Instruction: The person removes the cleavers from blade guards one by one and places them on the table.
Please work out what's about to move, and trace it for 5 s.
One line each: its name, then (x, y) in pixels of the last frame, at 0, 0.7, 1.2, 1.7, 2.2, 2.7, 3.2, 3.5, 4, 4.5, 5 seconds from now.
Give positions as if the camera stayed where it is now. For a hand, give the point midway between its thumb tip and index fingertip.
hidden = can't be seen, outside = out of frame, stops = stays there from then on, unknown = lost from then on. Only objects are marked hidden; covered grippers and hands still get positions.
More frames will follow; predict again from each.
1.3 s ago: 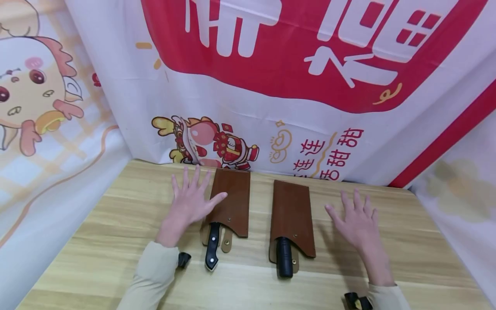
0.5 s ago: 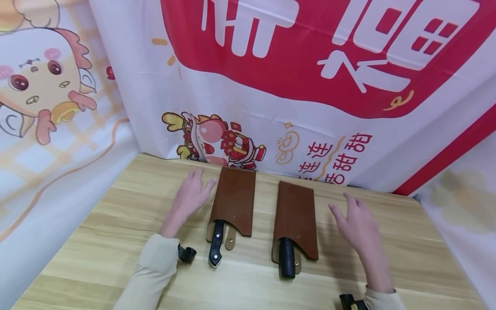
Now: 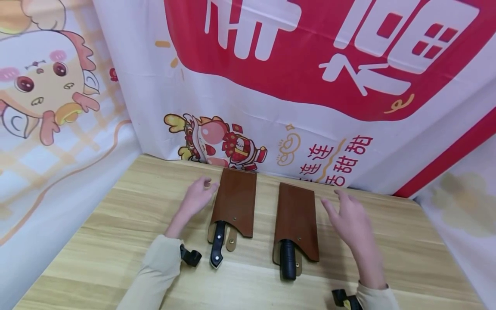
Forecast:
silver cleaver with riveted black handle: (219, 239) (219, 239) (219, 239) (219, 239) (219, 239) (219, 239) (219, 239) (219, 239) (222, 242) (226, 247) (237, 247)
left hand: (211, 180) (213, 183) (213, 184) (215, 187) (216, 189) (216, 191) (217, 192) (218, 192) (218, 194) (219, 199) (218, 198)
right hand: (325, 194) (301, 192) (285, 192) (268, 196) (257, 199) (246, 207) (237, 218) (236, 225) (232, 233) (229, 241) (232, 236)

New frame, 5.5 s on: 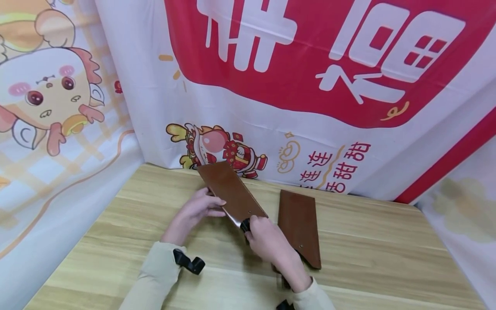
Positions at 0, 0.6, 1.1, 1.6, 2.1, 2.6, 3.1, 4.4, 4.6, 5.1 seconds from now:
silver cleaver with riveted black handle: (246, 226) (258, 210) (266, 206) (274, 197) (274, 199) (271, 201) (270, 199) (278, 197) (277, 195) (278, 193)
brown leather blade guard: (232, 195) (230, 182) (230, 182) (231, 181) (233, 181) (232, 181) (230, 181) (216, 178) (213, 177) (208, 174)
left hand: (220, 196) (220, 190) (216, 181) (217, 182) (219, 180) (217, 179) (214, 179) (204, 178) (202, 178) (197, 176)
right hand: (246, 231) (255, 212) (264, 206) (274, 196) (272, 198) (270, 200) (274, 200) (287, 199) (289, 199) (291, 202)

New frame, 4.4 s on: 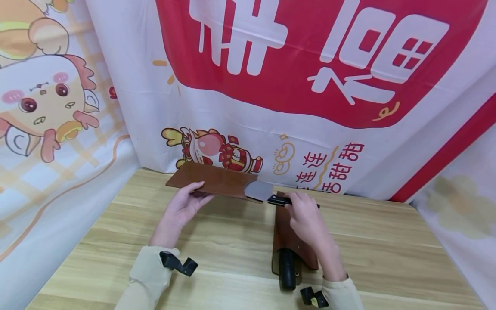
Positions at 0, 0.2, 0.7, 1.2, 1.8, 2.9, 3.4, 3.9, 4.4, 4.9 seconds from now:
silver cleaver with riveted black handle: (273, 198) (272, 196) (272, 194) (265, 202) (261, 207) (265, 204) (267, 202) (274, 196) (278, 180) (280, 176)
brown leather blade guard: (212, 180) (208, 179) (203, 177) (200, 176) (200, 175) (193, 170) (187, 168) (184, 169) (190, 171) (196, 175)
left hand: (200, 181) (198, 181) (193, 179) (188, 176) (189, 177) (186, 179) (176, 176) (172, 174) (174, 173) (177, 173)
right hand: (282, 201) (284, 200) (286, 203) (279, 213) (273, 222) (283, 221) (290, 223) (295, 220) (291, 210) (286, 212)

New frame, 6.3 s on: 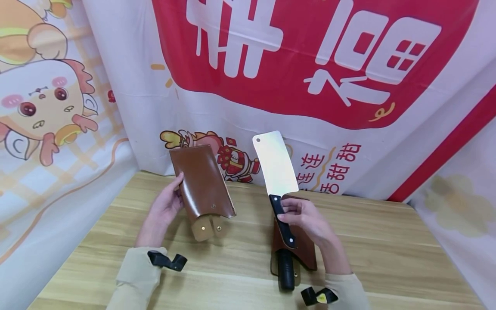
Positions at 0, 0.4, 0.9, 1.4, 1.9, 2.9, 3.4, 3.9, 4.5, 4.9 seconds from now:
silver cleaver with riveted black handle: (280, 179) (276, 183) (271, 189) (260, 194) (258, 202) (248, 214) (248, 216) (247, 218) (248, 219) (262, 216)
brown leather blade guard: (203, 183) (204, 186) (201, 190) (201, 193) (208, 198) (210, 205) (209, 206) (208, 207) (211, 208) (212, 209)
left hand: (182, 175) (182, 176) (181, 177) (183, 179) (191, 185) (193, 191) (194, 194) (191, 196) (193, 196) (195, 191)
right hand: (275, 209) (270, 213) (261, 216) (252, 221) (246, 228) (237, 240) (240, 242) (236, 244) (236, 245) (248, 230)

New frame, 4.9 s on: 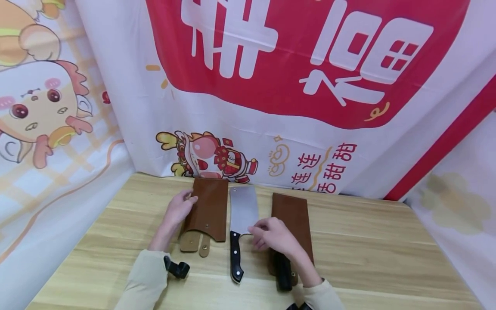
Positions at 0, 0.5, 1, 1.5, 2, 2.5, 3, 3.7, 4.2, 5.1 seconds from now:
black cleaver with round handle: (283, 270) (283, 270) (283, 270) (283, 270) (283, 270) (283, 270) (283, 270) (289, 268) (284, 260) (284, 247)
brown leather blade guard: (294, 220) (294, 220) (294, 220) (294, 220) (294, 220) (294, 220) (294, 220) (294, 220) (294, 217) (277, 202)
left hand: (191, 192) (205, 189) (237, 194) (261, 204) (270, 213) (274, 218) (273, 220) (273, 224) (272, 219) (260, 205)
right hand: (245, 230) (279, 225) (288, 229) (284, 236) (288, 242) (290, 248) (286, 255) (279, 262) (276, 255) (277, 245)

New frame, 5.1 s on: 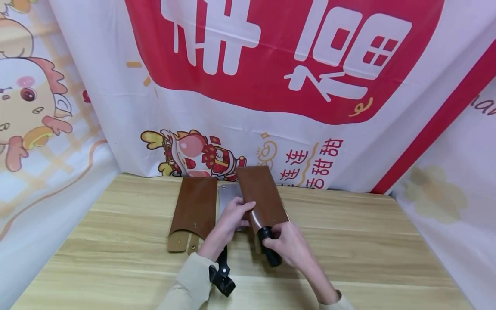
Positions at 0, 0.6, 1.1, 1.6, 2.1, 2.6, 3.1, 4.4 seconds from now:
black cleaver with round handle: (269, 244) (272, 231) (279, 217) (281, 200) (280, 195) (279, 197) (280, 196) (276, 185)
brown leather blade guard: (262, 199) (255, 198) (249, 190) (238, 182) (234, 179) (234, 180) (237, 181) (215, 172)
left hand: (248, 202) (243, 199) (240, 193) (234, 188) (234, 187) (232, 187) (230, 186) (206, 177)
right hand: (265, 242) (266, 228) (277, 212) (290, 198) (287, 192) (287, 193) (289, 192) (305, 191)

